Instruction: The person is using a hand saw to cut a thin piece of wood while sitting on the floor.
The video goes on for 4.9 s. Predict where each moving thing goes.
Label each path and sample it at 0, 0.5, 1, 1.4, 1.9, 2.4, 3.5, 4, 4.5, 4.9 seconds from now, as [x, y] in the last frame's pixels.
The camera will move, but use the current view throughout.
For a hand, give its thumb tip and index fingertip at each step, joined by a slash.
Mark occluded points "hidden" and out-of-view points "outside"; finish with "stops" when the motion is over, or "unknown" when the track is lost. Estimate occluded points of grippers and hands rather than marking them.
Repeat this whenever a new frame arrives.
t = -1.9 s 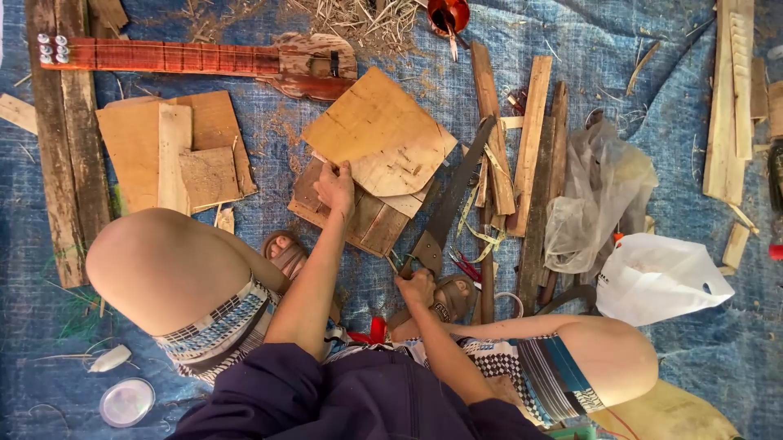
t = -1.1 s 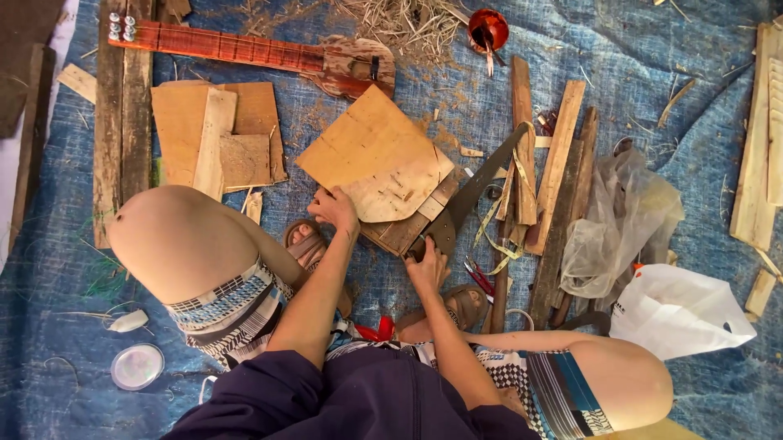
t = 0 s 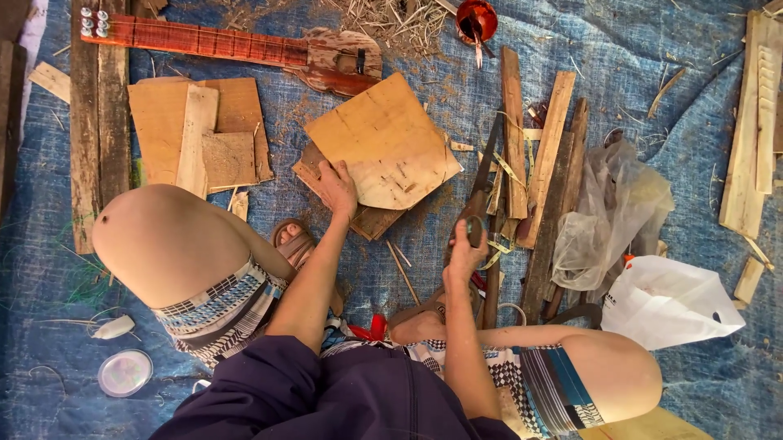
hand saw with wooden handle: [480, 191] [486, 190] [517, 233] [524, 199] [464, 194] [460, 195] [450, 196] [448, 201] [443, 195] [442, 165]
dark wooden support block: [351, 202] [357, 201] [330, 172] stops
left hand: [341, 161]/[333, 168] [346, 171]/[310, 158] [417, 165]/[408, 146] [415, 162]/[406, 137] [413, 163]/[402, 138] [414, 164]/[402, 140] [416, 162]/[408, 141] [418, 164]/[411, 143] stops
right hand: [462, 219]/[466, 223] [478, 238]/[481, 240] [519, 283]/[530, 291] [543, 279]/[551, 268] [473, 258]/[475, 264] [469, 262]/[473, 273] [459, 267]/[462, 275] [453, 271]/[458, 274] [441, 261]/[447, 262] [448, 218]/[445, 230]

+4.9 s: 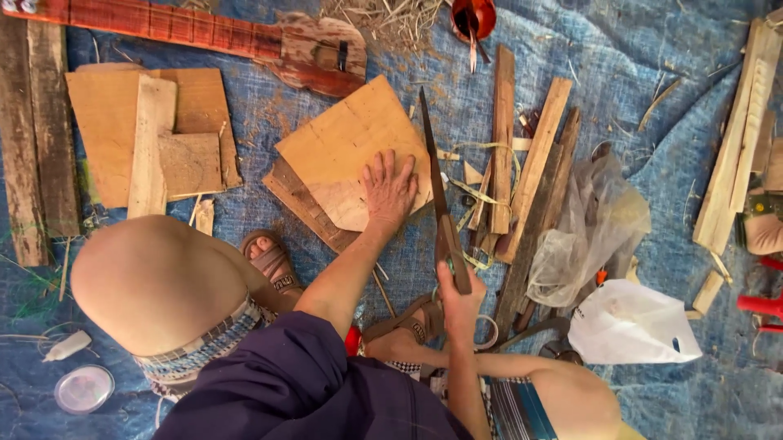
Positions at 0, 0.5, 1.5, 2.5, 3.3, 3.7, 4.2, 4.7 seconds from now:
hand saw with wooden handle: [440, 202] [436, 200] [438, 254] [435, 245] [441, 257] [435, 247] [437, 194] [433, 205]
right hand: [445, 263]/[440, 273] [434, 262]/[434, 271] [430, 334]/[434, 330] [416, 319]/[417, 313] [436, 336]/[444, 331] [429, 323]/[435, 320] [435, 246]/[436, 272] [433, 261]/[429, 280]

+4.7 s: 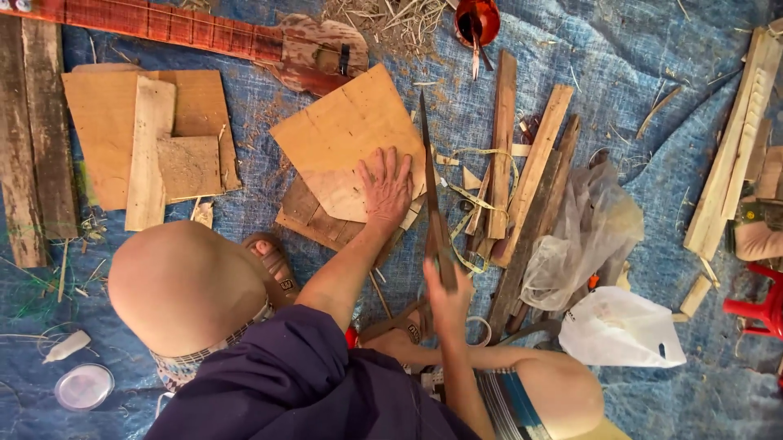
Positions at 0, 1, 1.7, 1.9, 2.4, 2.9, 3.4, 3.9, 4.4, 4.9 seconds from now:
hand saw with wooden handle: [432, 202] [443, 265] [435, 196] [439, 248] [437, 219] [433, 199] [434, 201] [432, 216] [434, 238] [437, 253]
right hand: [431, 259]/[427, 277] [447, 352]/[445, 358] [436, 263]/[435, 287] [443, 320]/[446, 353] [440, 287]/[450, 287] [432, 261]/[434, 271] [430, 266]/[430, 275] [430, 283]/[430, 311] [428, 315]/[426, 322] [435, 336]/[434, 345]

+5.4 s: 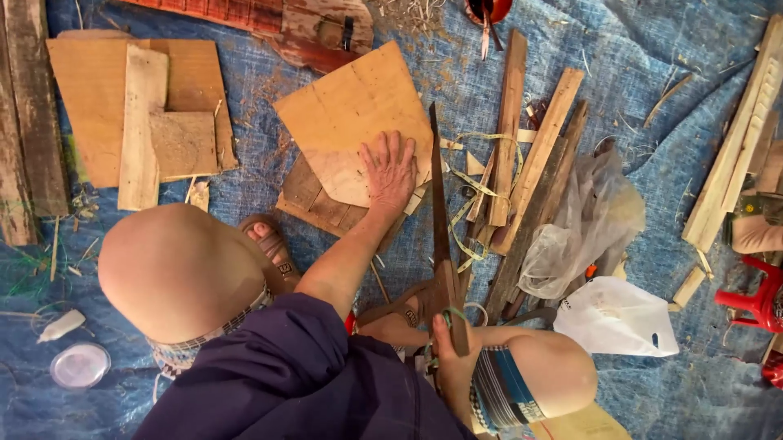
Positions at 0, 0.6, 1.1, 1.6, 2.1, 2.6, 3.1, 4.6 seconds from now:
hand saw with wooden handle: [440, 238] [438, 173] [438, 167] [438, 178] [438, 191] [437, 220] [438, 176] [447, 196]
right hand: [436, 319]/[437, 319] [436, 234]/[433, 254] [431, 232]/[430, 251] [433, 245]/[430, 253] [435, 260]/[431, 277] [433, 299]/[430, 301] [415, 242]/[417, 250] [444, 270]/[445, 282]

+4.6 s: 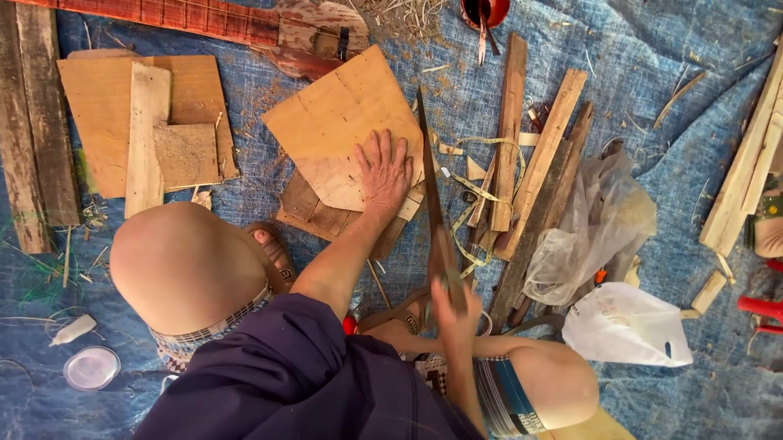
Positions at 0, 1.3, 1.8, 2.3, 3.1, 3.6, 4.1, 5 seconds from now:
hand saw with wooden handle: [436, 208] [437, 229] [432, 190] [429, 170] [429, 190] [430, 173] [425, 172] [437, 229]
thin plywood sheet with trimmed corners: [347, 128] [349, 130] [349, 130] [348, 130] [348, 129] [348, 130] [346, 128] [362, 136]
right hand: [432, 282]/[435, 294] [436, 306]/[436, 298] [429, 255]/[427, 265] [426, 233]/[425, 252] [429, 257]/[425, 272] [426, 239]/[437, 241] [424, 240]/[419, 257] [423, 301]/[424, 305]

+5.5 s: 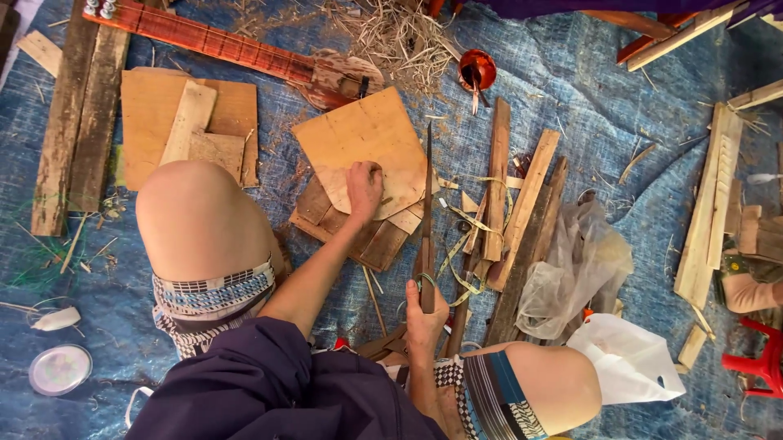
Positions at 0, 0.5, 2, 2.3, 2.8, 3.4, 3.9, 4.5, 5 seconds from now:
hand saw with wooden handle: [427, 222] [422, 227] [427, 219] [431, 215] [429, 214] [430, 213] [430, 214] [426, 195] [431, 192]
thin plywood sheet with trimmed corners: [365, 153] [366, 155] [362, 145] [364, 144] [365, 143] [366, 143] [365, 141] [363, 126] [359, 126]
left hand: [379, 173]/[379, 170] [331, 165]/[320, 175] [320, 154]/[311, 152] [326, 159]/[312, 155] [324, 159]/[310, 153] [316, 157]/[311, 152] [354, 170]/[346, 165] [411, 155]/[400, 151] [409, 157]/[398, 151]
right hand: [411, 284]/[411, 293] [414, 288]/[414, 295] [418, 275]/[418, 293] [417, 272]/[422, 284] [416, 273]/[420, 290] [414, 275]/[417, 288] [411, 277]/[415, 291] [410, 262]/[412, 265] [425, 255]/[427, 258]

